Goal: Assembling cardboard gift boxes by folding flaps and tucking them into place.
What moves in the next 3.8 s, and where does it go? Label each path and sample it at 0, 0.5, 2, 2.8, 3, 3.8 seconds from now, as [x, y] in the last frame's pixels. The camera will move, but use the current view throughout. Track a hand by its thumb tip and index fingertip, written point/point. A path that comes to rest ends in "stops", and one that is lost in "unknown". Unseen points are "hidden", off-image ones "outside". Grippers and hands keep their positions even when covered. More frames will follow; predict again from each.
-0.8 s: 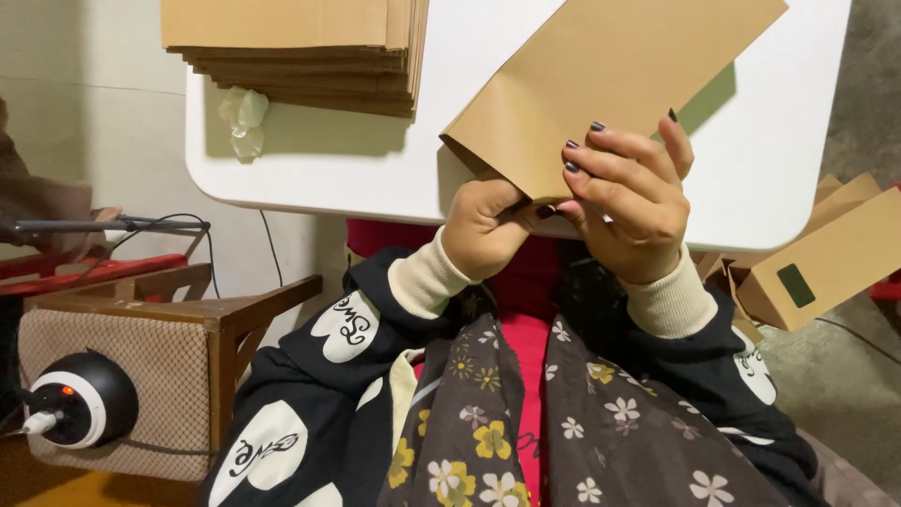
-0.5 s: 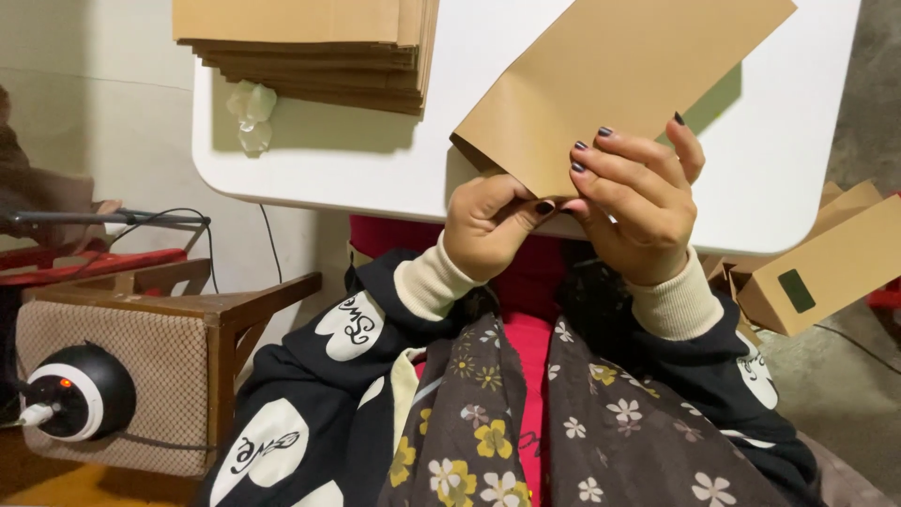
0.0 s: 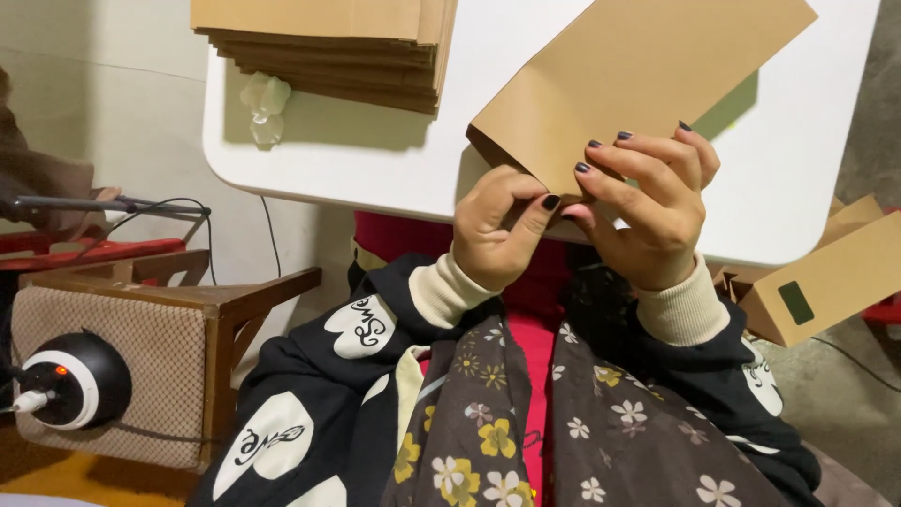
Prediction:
brown cardboard gift box: [636, 76] [630, 76] [677, 66] [681, 80] [663, 82] [653, 83]
left hand: [548, 197]/[546, 198] [547, 203]/[557, 198] [568, 178]/[587, 138] [653, 193]/[677, 147] [668, 197]/[682, 163] [670, 215]/[685, 184]
right hand: [563, 209]/[581, 181] [564, 195]/[569, 184] [641, 152]/[634, 156] [664, 213]/[663, 195] [678, 218]/[667, 201] [672, 220]/[675, 208]

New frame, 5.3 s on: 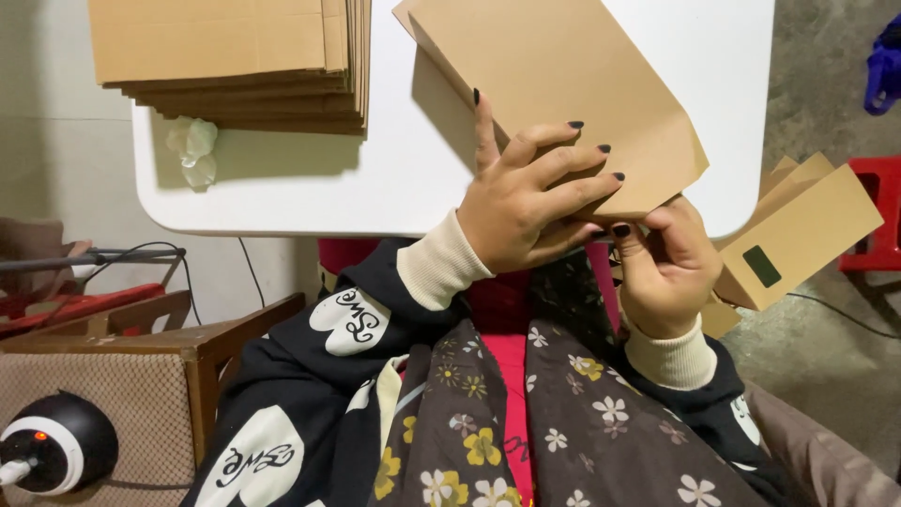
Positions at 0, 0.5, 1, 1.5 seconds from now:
left hand: [604, 225]/[615, 180] [599, 214]/[614, 189] [594, 221]/[600, 196] [598, 218]/[599, 195]
right hand: [620, 217]/[622, 215] [616, 214]/[614, 214] [610, 223]/[606, 221] [652, 176]/[616, 199]

